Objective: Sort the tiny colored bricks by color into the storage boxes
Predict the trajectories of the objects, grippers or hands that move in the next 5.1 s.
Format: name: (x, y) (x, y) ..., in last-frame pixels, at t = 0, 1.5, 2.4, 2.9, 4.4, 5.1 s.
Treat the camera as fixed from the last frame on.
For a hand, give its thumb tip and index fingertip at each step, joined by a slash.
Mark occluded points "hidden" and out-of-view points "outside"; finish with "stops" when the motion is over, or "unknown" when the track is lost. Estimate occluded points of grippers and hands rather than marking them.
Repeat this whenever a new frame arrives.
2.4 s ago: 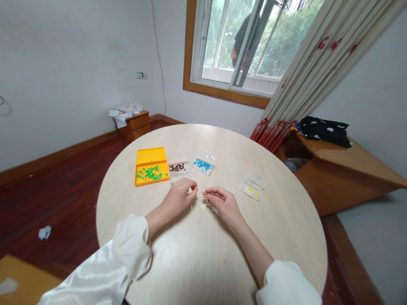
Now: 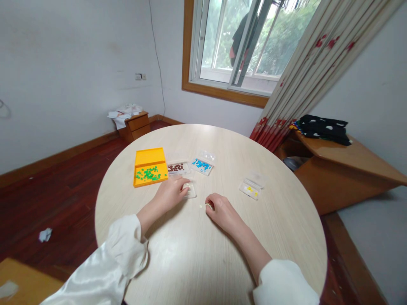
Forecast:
clear box of cream bricks: (188, 190) (188, 190) (188, 190) (182, 190) (196, 201) (192, 196)
left hand: (187, 188)/(190, 185) (198, 206)/(198, 210) (176, 188)/(178, 189) (176, 188)/(177, 192) (188, 202)/(186, 203) (185, 201)/(185, 201)
right hand: (210, 205)/(205, 207) (209, 202)/(204, 204) (207, 200)/(202, 201) (209, 201)/(204, 202) (211, 197)/(204, 192) (212, 210)/(208, 208)

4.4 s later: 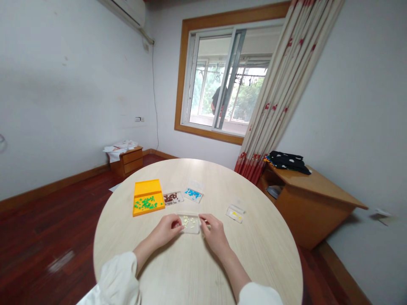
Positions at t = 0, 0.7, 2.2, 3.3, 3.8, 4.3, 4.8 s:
clear box of cream bricks: (189, 224) (186, 220) (190, 223) (189, 223) (190, 221) (210, 210) (211, 208)
left hand: (182, 227)/(180, 229) (180, 226)/(179, 228) (184, 229)/(180, 204) (180, 223)/(182, 211) (183, 223)/(182, 217) (178, 220)/(179, 208) (177, 220)/(179, 210)
right hand: (202, 220)/(196, 217) (204, 235)/(200, 233) (196, 231)/(210, 200) (194, 229)/(197, 210) (195, 226)/(196, 219) (219, 220)/(212, 210) (232, 213)/(241, 196)

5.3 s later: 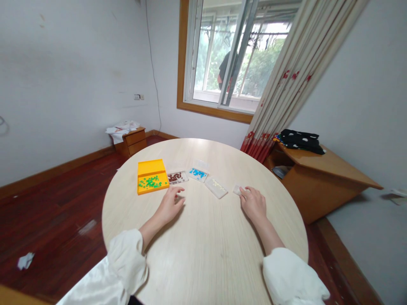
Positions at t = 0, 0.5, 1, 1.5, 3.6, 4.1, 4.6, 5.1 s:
yellow plastic box of green bricks: (153, 177) (153, 177) (153, 177) (153, 177) (151, 175) (154, 183) (157, 184) (162, 193)
clear box of cream bricks: (216, 187) (214, 187) (227, 183) stops
small clear box of yellow bricks: (241, 191) (250, 189) stops
left hand: (182, 199)/(185, 192) (182, 198)/(185, 191) (181, 198)/(184, 191) (179, 197)/(182, 191) (143, 174)/(142, 173) (143, 166)/(145, 162) (165, 187)/(162, 175) (167, 201)/(168, 183)
right hand: (243, 195)/(240, 190) (218, 192)/(217, 184) (205, 182)/(212, 167) (202, 179)/(201, 172) (203, 179)/(201, 174) (203, 179)/(201, 174) (201, 179)/(203, 173) (203, 179)/(206, 172)

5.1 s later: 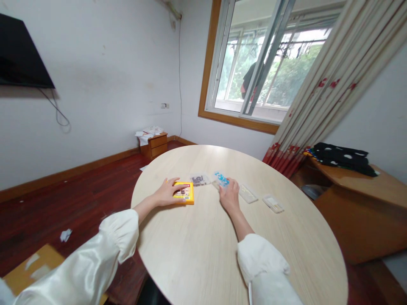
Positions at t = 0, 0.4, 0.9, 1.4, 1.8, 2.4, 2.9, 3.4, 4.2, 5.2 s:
yellow plastic box of green bricks: (182, 193) (193, 204) (194, 204) (193, 204) (193, 205) (194, 205) (209, 206) (210, 205) (207, 204) (209, 201)
clear box of brown bricks: (200, 180) (200, 180) (200, 180) (205, 182) (201, 187) (209, 193) (209, 193) (209, 193) (209, 193) (214, 193)
clear box of blue bricks: (221, 180) (196, 191) (193, 195) (193, 195) (193, 195) (193, 195) (193, 195) (193, 195) (193, 195) (213, 197)
clear box of cream bricks: (247, 194) (247, 194) (247, 194) (247, 194) (247, 194) (246, 192) (216, 190) (212, 188) (212, 188) (215, 189)
small clear box of yellow bricks: (273, 203) (273, 203) (273, 203) (273, 203) (273, 203) (273, 203) (273, 203) (270, 202) (215, 184) (218, 183)
left hand: (186, 201)/(187, 185) (192, 202)/(189, 179) (192, 205)/(191, 188) (192, 204)/(190, 188) (192, 203)/(184, 176) (193, 203)/(190, 181) (208, 203)/(202, 178) (208, 203)/(201, 178) (205, 194)/(204, 179) (195, 185)/(192, 174)
right hand: (221, 186)/(225, 179) (200, 199)/(198, 190) (210, 184)/(206, 177) (206, 186)/(210, 182) (204, 193)/(205, 184) (242, 195)/(250, 188) (220, 195)/(220, 185) (262, 199)/(271, 190) (214, 196)/(218, 177) (216, 214)/(232, 183)

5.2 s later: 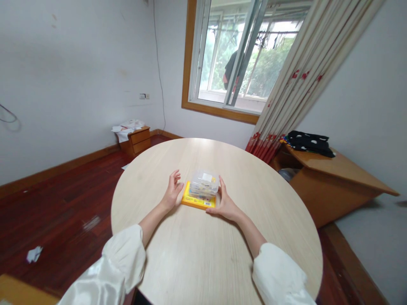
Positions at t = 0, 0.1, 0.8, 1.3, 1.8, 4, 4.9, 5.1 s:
yellow plastic box of green bricks: (199, 197) (206, 194) (261, 187) (264, 190) (264, 190) (259, 187) (252, 183) (249, 182)
clear box of brown bricks: (203, 188) (210, 185) (270, 180) (271, 181) (271, 181) (265, 179) (257, 176) (254, 175)
clear box of blue bricks: (203, 193) (209, 190) (267, 184) (268, 185) (268, 185) (263, 183) (255, 179) (253, 178)
clear box of cream bricks: (204, 184) (211, 181) (272, 177) (273, 177) (273, 177) (267, 176) (260, 173) (256, 171)
small clear box of yellow bricks: (207, 178) (213, 176) (277, 173) (278, 173) (278, 173) (271, 171) (263, 169) (259, 167)
left hand: (183, 182)/(179, 171) (181, 182)/(178, 172) (177, 183)/(171, 192) (195, 195)/(191, 177) (197, 207)/(195, 191) unknown
right hand: (206, 209)/(221, 176) (213, 205)/(228, 175) (258, 195)/(289, 183) (237, 195)/(245, 177) (209, 209)/(212, 194) (273, 195)/(268, 190) (267, 189)/(264, 183) (263, 187)/(261, 179)

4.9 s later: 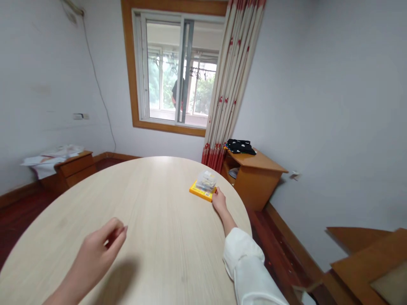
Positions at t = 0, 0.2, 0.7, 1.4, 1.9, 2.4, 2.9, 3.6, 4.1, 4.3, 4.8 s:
yellow plastic box of green bricks: (203, 191) (201, 190) (182, 190) (147, 198) (137, 199) (136, 198) (136, 198) (130, 198) stops
clear box of brown bricks: (205, 184) (203, 183) (185, 182) (149, 190) (136, 190) (133, 188) stops
clear box of blue bricks: (204, 187) (203, 186) (184, 186) (149, 194) (136, 194) (133, 193) (135, 193) (131, 192) stops
clear box of cream bricks: (207, 180) (204, 180) (185, 178) (149, 186) (135, 185) (132, 184) (133, 185) (130, 183) stops
small clear box of yellow bricks: (208, 176) (205, 175) (186, 174) (149, 179) (135, 178) (131, 177) (145, 179) (162, 201) (167, 201) stops
right hand: (215, 193)/(212, 189) (212, 192)/(210, 185) (194, 190)/(193, 182) (161, 194)/(159, 186) (149, 189)/(146, 184) (135, 181)/(135, 169) (144, 180)/(145, 173) (162, 205)/(163, 197) (167, 204)/(169, 196) stops

